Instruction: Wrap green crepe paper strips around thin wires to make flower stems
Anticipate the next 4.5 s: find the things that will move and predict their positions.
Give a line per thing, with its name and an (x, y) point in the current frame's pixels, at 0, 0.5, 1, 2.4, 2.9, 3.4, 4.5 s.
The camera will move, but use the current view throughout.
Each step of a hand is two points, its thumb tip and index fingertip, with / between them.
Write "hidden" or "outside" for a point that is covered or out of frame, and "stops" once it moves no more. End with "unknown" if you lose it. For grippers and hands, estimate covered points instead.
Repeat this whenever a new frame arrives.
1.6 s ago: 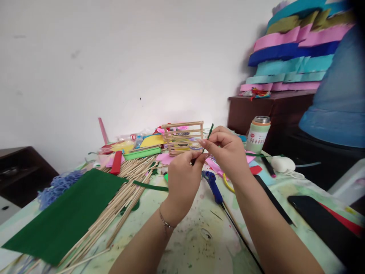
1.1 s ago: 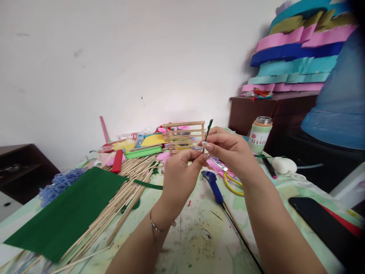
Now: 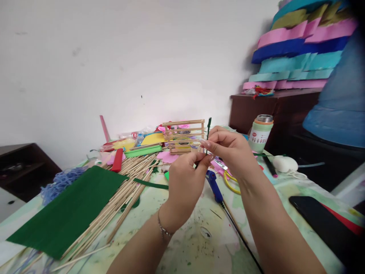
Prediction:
thin wire wrapped in green crepe paper: (207, 140) (206, 140) (207, 139) (206, 140) (211, 140) (216, 141) (212, 139)
left hand: (209, 156)/(210, 164) (209, 155)/(210, 166) (208, 156)/(209, 162) (210, 154)/(210, 165) (211, 156)/(210, 163) (215, 158)/(213, 169) (216, 158)/(217, 171)
right hand: (200, 142)/(207, 150) (200, 142)/(205, 148) (201, 141)/(210, 149) (203, 144)/(201, 149) (202, 141)/(216, 148) (206, 145)/(208, 153) (206, 140)/(208, 149)

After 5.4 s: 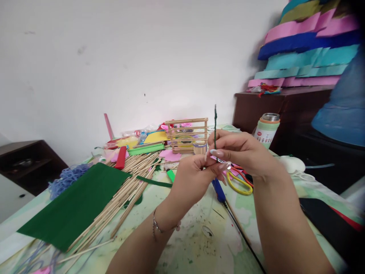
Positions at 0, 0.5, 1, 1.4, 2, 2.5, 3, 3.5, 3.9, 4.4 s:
thin wire wrapped in green crepe paper: (215, 143) (216, 138) (212, 140) (212, 138) (211, 137) (212, 134) (210, 135) (214, 133) stops
left hand: (224, 163)/(224, 178) (218, 156)/(217, 167) (217, 156)/(217, 169) (216, 155)/(216, 167) (215, 155)/(216, 168) (212, 155)/(212, 164) (211, 155)/(212, 166) (208, 153)/(208, 160) (210, 153)/(211, 164) (210, 154)/(211, 162)
right hand: (212, 154)/(211, 160) (205, 140)/(222, 147) (210, 147)/(204, 152) (207, 142)/(217, 149) (206, 142)/(199, 145) (205, 136)/(212, 147) (203, 144)/(196, 147) (203, 136)/(213, 144) (207, 140)/(201, 144) (205, 135)/(213, 143)

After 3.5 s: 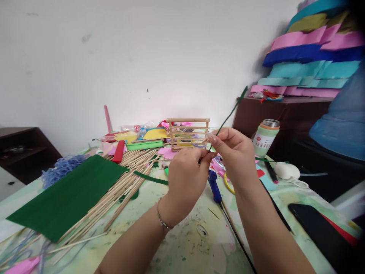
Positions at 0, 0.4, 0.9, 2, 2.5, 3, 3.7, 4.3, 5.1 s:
thin wire wrapped in green crepe paper: (218, 133) (216, 131) (215, 132) (210, 131) (210, 132) (209, 129) (213, 130) (209, 130) (214, 131)
right hand: (208, 135)/(216, 144) (212, 139)/(205, 143) (209, 134)/(216, 143) (206, 134)/(212, 141) (206, 134)/(208, 140) (206, 134)/(200, 138) (205, 133)/(212, 143) (203, 134)/(205, 143) (209, 140)/(203, 145)

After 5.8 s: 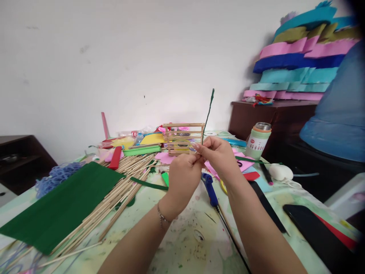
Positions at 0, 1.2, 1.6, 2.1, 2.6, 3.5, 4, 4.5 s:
thin wire wrapped in green crepe paper: (203, 135) (208, 134) (218, 132) (221, 131) (217, 132) (213, 133) (209, 133) (209, 135)
left hand: (200, 157)/(205, 167) (208, 156)/(209, 168) (206, 157)/(204, 160) (209, 158)/(207, 163) (205, 156)/(205, 166) (207, 158)/(205, 168) (208, 161)/(206, 176) (203, 160)/(206, 167)
right hand: (192, 143)/(206, 152) (201, 136)/(199, 142) (209, 131)/(208, 139) (215, 128)/(213, 138) (210, 130)/(211, 141) (203, 139)/(206, 149) (205, 142)/(204, 146) (200, 143)/(200, 153)

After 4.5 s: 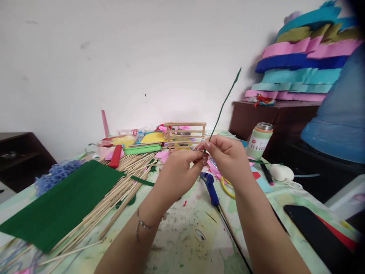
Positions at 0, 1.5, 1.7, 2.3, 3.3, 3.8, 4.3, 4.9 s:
thin wire wrapped in green crepe paper: (212, 134) (180, 156) (175, 152) (191, 158) (187, 149) (183, 150) (183, 148) (188, 154)
left hand: (206, 160)/(209, 166) (170, 147)/(171, 129) (181, 157)/(186, 165) (183, 154)/(190, 157) (179, 147)/(180, 159) (179, 147)/(179, 160) (177, 148)/(181, 157) (178, 153)/(185, 156)
right hand: (203, 142)/(203, 153) (191, 166)/(191, 176) (191, 167)/(191, 177) (197, 162)/(194, 168) (195, 152)/(191, 150) (191, 154)/(186, 156) (190, 155)/(188, 145) (194, 155)/(185, 154)

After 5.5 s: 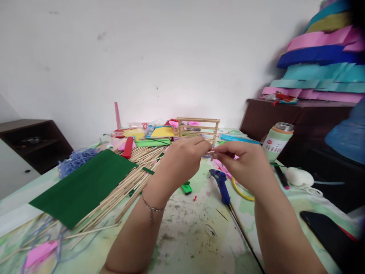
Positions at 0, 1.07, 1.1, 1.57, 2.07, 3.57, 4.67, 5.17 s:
thin wire wrapped in green crepe paper: (210, 151) (205, 139) (206, 140) (205, 140) (199, 152) (190, 190) stops
blue hot glue gun: (222, 186) (222, 186) (222, 186) (222, 186) (222, 186) (211, 218) (212, 218) (214, 218)
left hand: (198, 148)/(206, 154) (202, 140)/(206, 144) (202, 140)/(206, 144) (203, 137)/(204, 147) (197, 151)/(198, 161) (186, 188)/(187, 200) (187, 189)/(187, 202) (186, 191)/(186, 203)
right hand: (217, 153)/(210, 155) (207, 143)/(205, 144) (207, 140)/(204, 142) (211, 142)/(207, 141) (242, 182)/(243, 188) (210, 229)/(209, 228) (210, 229)/(209, 225) (210, 231)/(212, 222)

